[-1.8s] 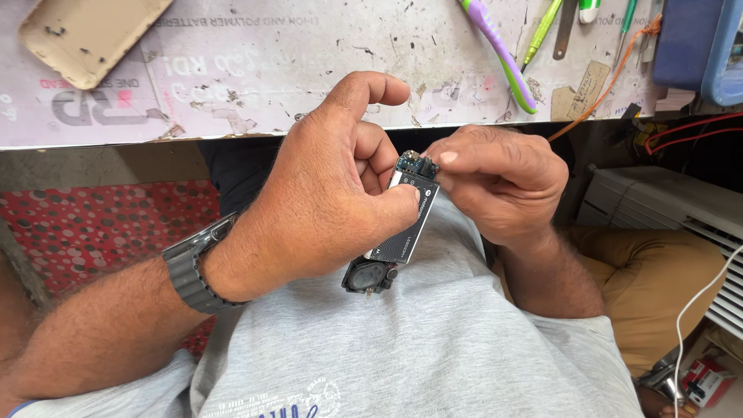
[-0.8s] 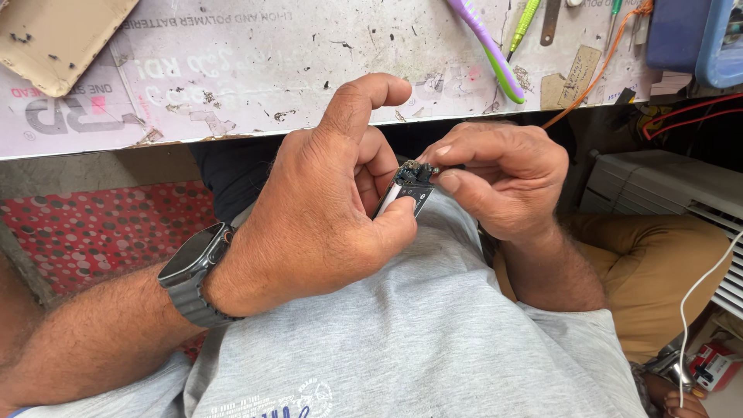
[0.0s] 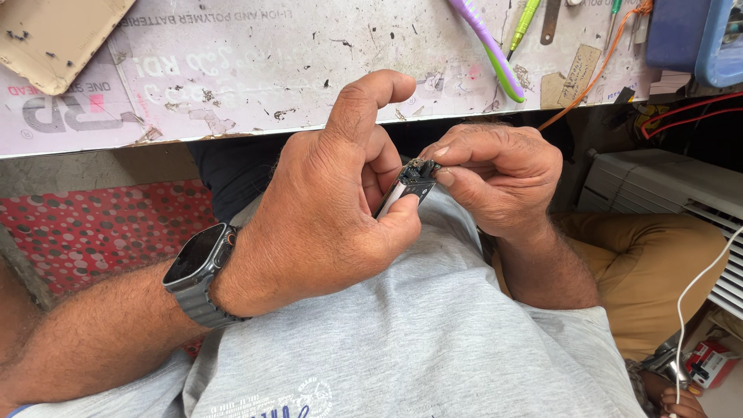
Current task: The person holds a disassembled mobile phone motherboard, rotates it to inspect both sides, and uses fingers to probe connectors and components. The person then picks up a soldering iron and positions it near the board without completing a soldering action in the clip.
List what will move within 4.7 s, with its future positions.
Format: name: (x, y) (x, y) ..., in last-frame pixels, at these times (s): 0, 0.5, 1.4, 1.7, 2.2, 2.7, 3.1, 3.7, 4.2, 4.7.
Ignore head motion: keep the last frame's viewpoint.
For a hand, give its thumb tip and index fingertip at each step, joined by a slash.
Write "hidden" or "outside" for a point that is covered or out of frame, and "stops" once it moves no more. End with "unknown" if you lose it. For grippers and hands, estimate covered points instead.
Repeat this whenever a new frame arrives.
blue phone motherboard with speaker: (411, 187) (380, 202) (383, 211) (384, 210) (378, 216) (381, 217) (377, 212) stops
black phone battery with white edges: (407, 196) (373, 213) (378, 222) (379, 221) (370, 226) (373, 226) (368, 221) stops
left hand: (405, 202)/(405, 78) (376, 215)/(367, 93) (382, 224)/(376, 121) (381, 225)/(376, 122) (373, 231)/(372, 130) (377, 234)/(376, 132) (370, 229)/(370, 130) (372, 225)/(372, 124) stops
right hand: (435, 170)/(437, 155) (414, 183)/(411, 169) (402, 202)/(415, 189) (406, 199)/(416, 188) (403, 198)/(402, 189) (407, 202)/(405, 190) (404, 196)/(401, 186) (406, 198)/(402, 183) stops

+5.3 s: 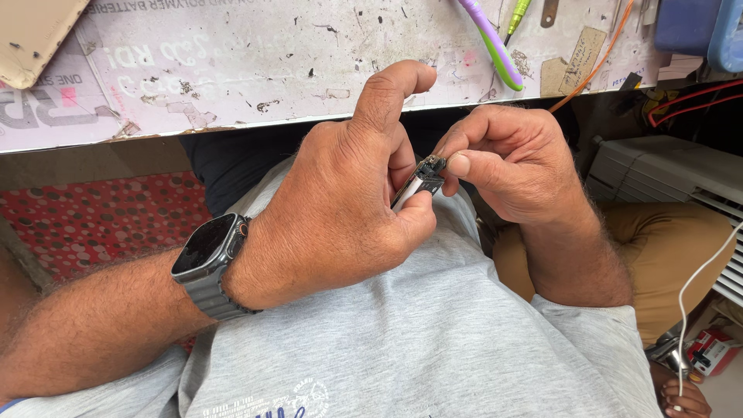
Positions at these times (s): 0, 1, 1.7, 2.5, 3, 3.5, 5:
blue phone motherboard with speaker: (423, 180) (407, 189) (355, 314) (396, 407) hidden hidden (378, 217)
black phone battery with white edges: (417, 190) (402, 203) (325, 322) hidden hidden hidden (349, 228)
left hand: (415, 199)/(424, 68) (402, 207)/(400, 73) (369, 318)/(353, 175) (308, 401)/(340, 325) (354, 396)/(420, 356) (351, 409)/(418, 382) (379, 227)/(366, 17)
right hand: (462, 160)/(448, 157) (444, 172)/(433, 169) (439, 297)/(434, 271) (434, 400)/(453, 345) outside/(455, 358) outside/(468, 366) (455, 221)/(443, 194)

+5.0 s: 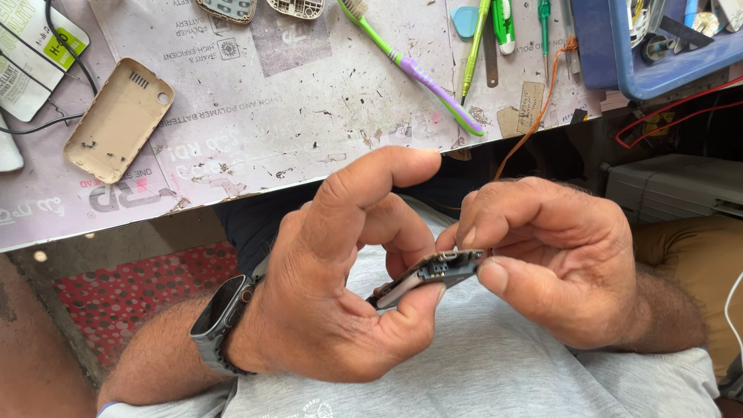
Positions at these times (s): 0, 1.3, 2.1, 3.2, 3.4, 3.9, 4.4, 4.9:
blue phone motherboard with speaker: (430, 274) (425, 233) (417, 242) (422, 263) (425, 265) (422, 265) (421, 262) (430, 252)
black phone battery with white edges: (412, 286) (426, 236) (415, 247) (420, 266) (423, 267) (420, 267) (420, 266) (430, 258)
left hand: (433, 283)/(413, 139) (398, 207)/(401, 103) (397, 185)/(442, 94) (412, 199)/(454, 114) (408, 203)/(458, 114) (400, 206)/(451, 118) (402, 204)/(452, 116) (406, 210)/(451, 118)
right hand: (493, 271)/(479, 250) (428, 244)/(425, 222) (421, 257)/(423, 239) (430, 272)/(430, 253) (433, 272)/(433, 254) (431, 271)/(432, 254) (430, 270)/(430, 252) (435, 261)/(438, 251)

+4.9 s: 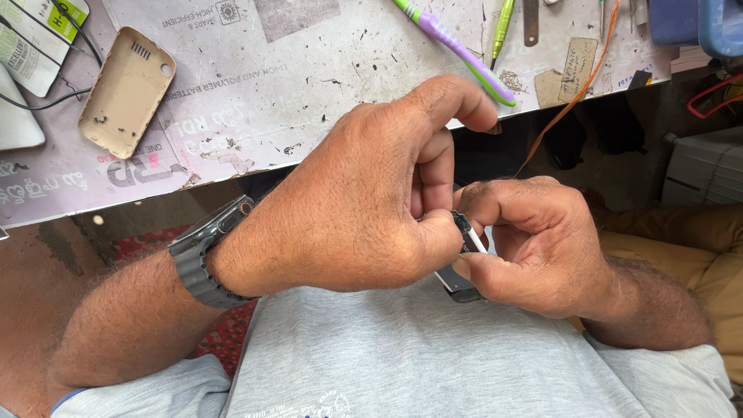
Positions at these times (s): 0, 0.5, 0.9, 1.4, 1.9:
blue phone motherboard with speaker: (462, 259) (460, 250) (459, 250) (487, 257) hidden
black phone battery with white edges: (462, 265) (460, 256) (459, 255) (491, 263) hidden
left hand: (438, 221)/(487, 126) (439, 213)/(483, 125) (444, 207)/(479, 128) (468, 234)/(495, 175) (519, 403)/(530, 397)
right hand: (467, 264)/(470, 254) (460, 259)/(468, 248) (460, 257)/(467, 247) (482, 284)/(492, 264) outside/(554, 397)

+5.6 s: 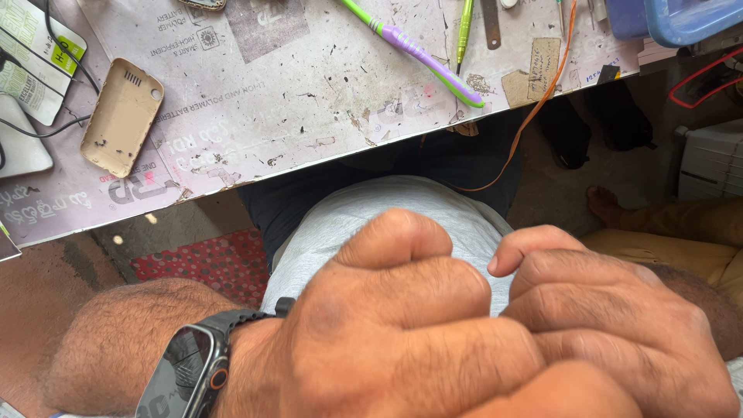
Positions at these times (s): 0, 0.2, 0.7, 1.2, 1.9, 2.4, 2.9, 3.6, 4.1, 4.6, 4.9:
blue phone motherboard with speaker: hidden hidden (462, 234) (432, 207) (402, 222) (401, 218) (403, 215) (361, 165) (298, 41) (265, 56) (245, 69)
black phone battery with white edges: hidden hidden (465, 237) (433, 208) (404, 222) (401, 220) (404, 216) (366, 154) (330, 110) (290, 60) outside
left hand: (495, 316)/(500, 356) (496, 279)/(537, 285) (449, 250)/(453, 143) (432, 225)/(436, 178) (396, 231)/(418, 191) (395, 225)/(414, 188) (394, 221)/(414, 184) (357, 137)/(368, 79) (288, 79)/(275, 45) (261, 48)/(270, 35) (224, 54)/(255, 27)
right hand: (506, 405)/(505, 346) (491, 336)/(503, 294) (470, 239)/(483, 230) (446, 211)/(444, 191) (450, 189)/(443, 174) (440, 183)/(438, 176) (444, 179)/(439, 171) (377, 143)/(362, 125) (325, 86)/(336, 81) (302, 97)/(317, 73) outside

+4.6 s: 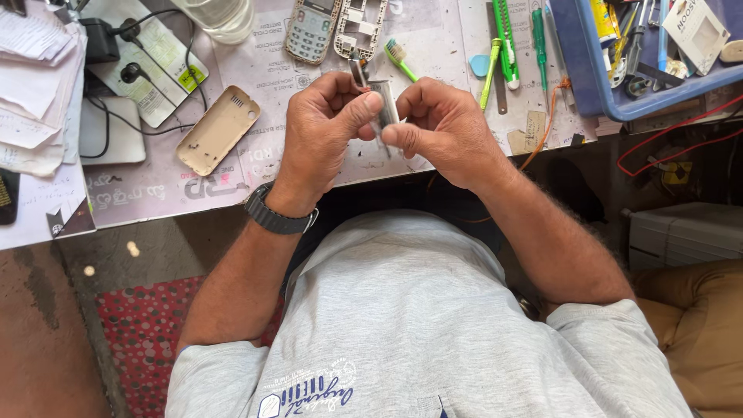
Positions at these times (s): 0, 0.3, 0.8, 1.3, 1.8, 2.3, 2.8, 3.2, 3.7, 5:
blue phone motherboard with speaker: (370, 102) (357, 108) (341, 120) (347, 120) (336, 106) (339, 112) (350, 136) (355, 141) (356, 138) (370, 143)
black phone battery with white edges: (385, 107) (460, 63) hidden hidden hidden hidden hidden hidden hidden hidden
left hand: (374, 97)/(373, 91) (351, 97)/(366, 85) (322, 123)/(350, 93) (335, 135)/(350, 96) (325, 119)/(337, 79) (331, 129)/(333, 85) (361, 160)/(334, 111) (368, 168)/(337, 113) (369, 168)/(339, 113) (377, 175)/(350, 118)
right hand: (391, 130)/(398, 117) (458, 43)/(469, 55) (411, 135)/(417, 118) (399, 151)/(399, 135) (385, 164)/(394, 125) (378, 165)/(385, 147) (397, 152)/(411, 138) (405, 150)/(413, 133) (406, 150)/(421, 135) (419, 160)/(437, 149)

